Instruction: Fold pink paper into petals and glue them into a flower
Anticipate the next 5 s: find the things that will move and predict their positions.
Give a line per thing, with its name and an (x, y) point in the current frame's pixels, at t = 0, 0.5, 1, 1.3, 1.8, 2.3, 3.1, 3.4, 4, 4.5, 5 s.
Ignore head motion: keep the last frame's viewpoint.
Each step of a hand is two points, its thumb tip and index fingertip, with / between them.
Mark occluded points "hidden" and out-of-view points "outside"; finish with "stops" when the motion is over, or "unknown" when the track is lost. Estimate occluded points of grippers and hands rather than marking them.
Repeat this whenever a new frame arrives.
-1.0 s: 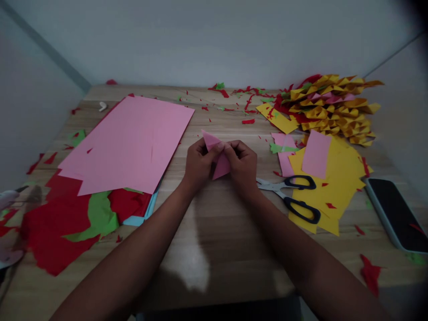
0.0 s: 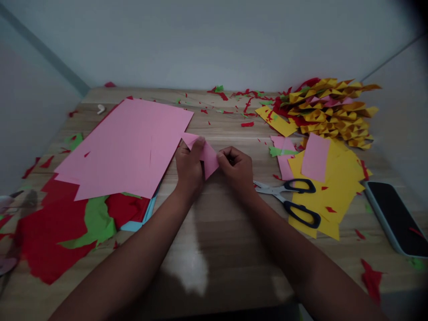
folded pink paper square: (205, 154) (219, 159) (207, 152) (193, 147) (206, 151) (200, 150) (219, 156) (220, 151) stops
left hand: (204, 136)/(200, 148) (225, 146)/(220, 155) (211, 137)/(204, 146) (193, 130)/(190, 140) (209, 134)/(203, 143) (193, 132)/(190, 138) (235, 157)/(222, 149) (234, 154)/(223, 148) (234, 156)/(227, 145) (234, 156)/(227, 144) (232, 152)/(226, 143)
right hand: (218, 155)/(219, 161) (224, 149)/(224, 155) (218, 154)/(220, 160) (220, 152)/(221, 159) (217, 153)/(218, 160) (218, 160)/(214, 151) (224, 148)/(225, 149) (227, 148)/(227, 150) stops

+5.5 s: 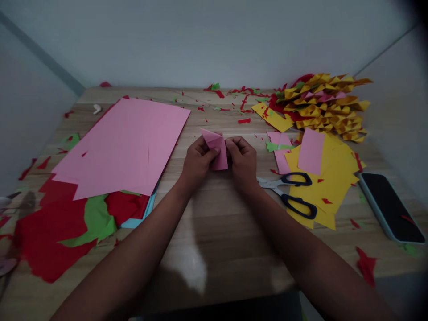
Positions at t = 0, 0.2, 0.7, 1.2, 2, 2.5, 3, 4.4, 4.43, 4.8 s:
folded pink paper square: (217, 148) (218, 144) (213, 155) (209, 152) (211, 150) (200, 143) (207, 144) (217, 149) (217, 150) (213, 146)
left hand: (225, 148)/(221, 138) (226, 147)/(220, 139) (220, 141)/(217, 141) (197, 130)/(208, 134) (220, 142)/(215, 143) (201, 131)/(200, 137) (211, 141)/(204, 136) (192, 133)/(205, 139) (196, 134)/(207, 139) (206, 135)/(209, 134)
right hand: (227, 140)/(226, 147) (225, 141)/(225, 148) (218, 145)/(221, 156) (218, 144)/(217, 149) (219, 145)/(219, 151) (216, 154)/(218, 160) (219, 149)/(219, 145) (236, 142)/(233, 164) (235, 142)/(231, 163) (231, 140)/(223, 152)

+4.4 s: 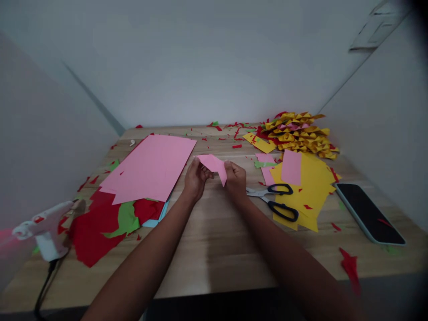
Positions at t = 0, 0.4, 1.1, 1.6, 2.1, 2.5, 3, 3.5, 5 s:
left hand: (200, 155)/(207, 158) (207, 155)/(210, 155) (211, 160)/(212, 165) (211, 158)/(211, 167) (217, 160)/(216, 165) (215, 160)/(213, 162) (216, 162)/(216, 162) (209, 156)/(212, 160) (217, 161)/(216, 161)
right hand: (226, 159)/(225, 175) (224, 158)/(219, 167) (225, 157)/(227, 167) (223, 157)/(227, 169) (216, 162)/(220, 166) (223, 159)/(223, 164) (220, 161)/(222, 162) (219, 169)/(212, 166) (221, 162)/(221, 165)

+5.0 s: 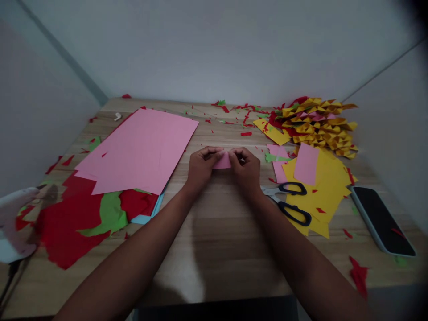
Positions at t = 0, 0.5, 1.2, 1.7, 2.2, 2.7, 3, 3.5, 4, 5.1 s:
folded pink paper square: (223, 160) (224, 151) (221, 147) (218, 150) (215, 155) (220, 156) (214, 178) hidden hidden hidden
black-handled scissors: (280, 196) (280, 196) (280, 196) (280, 196) (280, 196) (280, 196) (279, 197) (341, 230) hidden hidden
left hand: (225, 151)/(223, 150) (234, 160)/(224, 142) (221, 147)/(224, 140) (219, 146)/(221, 141) (213, 144)/(214, 142) (216, 145)/(207, 138) (231, 176)/(215, 160) unknown
right hand: (230, 153)/(229, 156) (235, 149)/(235, 148) (225, 153)/(226, 150) (225, 152)/(225, 151) (231, 152)/(231, 147) (244, 152)/(240, 143) (293, 203)/(280, 185) (336, 239)/(316, 193) unknown

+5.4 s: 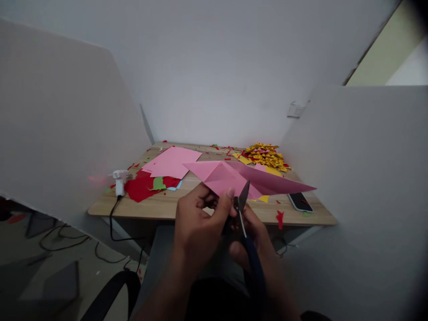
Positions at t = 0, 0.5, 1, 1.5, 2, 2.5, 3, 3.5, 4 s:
folded pink paper square: (237, 179) (238, 182) (234, 179) (233, 180) (233, 179) (231, 180) (230, 178) (201, 171) (212, 170)
black-handled scissors: (244, 230) (243, 232) (239, 230) (239, 230) (238, 230) (238, 228) (239, 227) (225, 183) (224, 170)
left hand: (232, 190)/(231, 203) (234, 192)/(233, 203) (231, 191)/(231, 200) (231, 192)/(229, 204) (232, 190)/(229, 206) (230, 193)/(227, 207) (232, 193)/(228, 207) (207, 176)/(202, 179) (212, 171)/(206, 168)
right hand: (229, 248)/(221, 205) (227, 249)/(221, 211) (221, 241)/(220, 215) (212, 246)/(219, 218) (211, 242)/(217, 221) (210, 240)/(215, 219) (212, 237)/(215, 220) (229, 188)/(229, 181) (224, 167)/(223, 169)

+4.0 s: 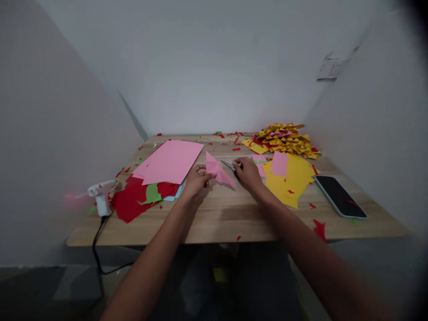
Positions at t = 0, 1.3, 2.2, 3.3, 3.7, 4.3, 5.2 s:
folded pink paper square: (217, 171) (220, 162) (216, 167) (217, 165) (218, 162) (218, 160) (219, 155)
left hand: (218, 174)/(209, 170) (216, 164)/(213, 161) (216, 163)/(211, 162) (213, 161)/(204, 166) (210, 158)/(202, 163) (210, 158)/(209, 158) (215, 160)/(210, 162)
right hand: (233, 164)/(232, 165) (227, 163)/(233, 154) (220, 170)/(223, 168) (226, 163)/(228, 166) (228, 160)/(233, 166) (231, 160)/(233, 164) (221, 168)/(223, 171)

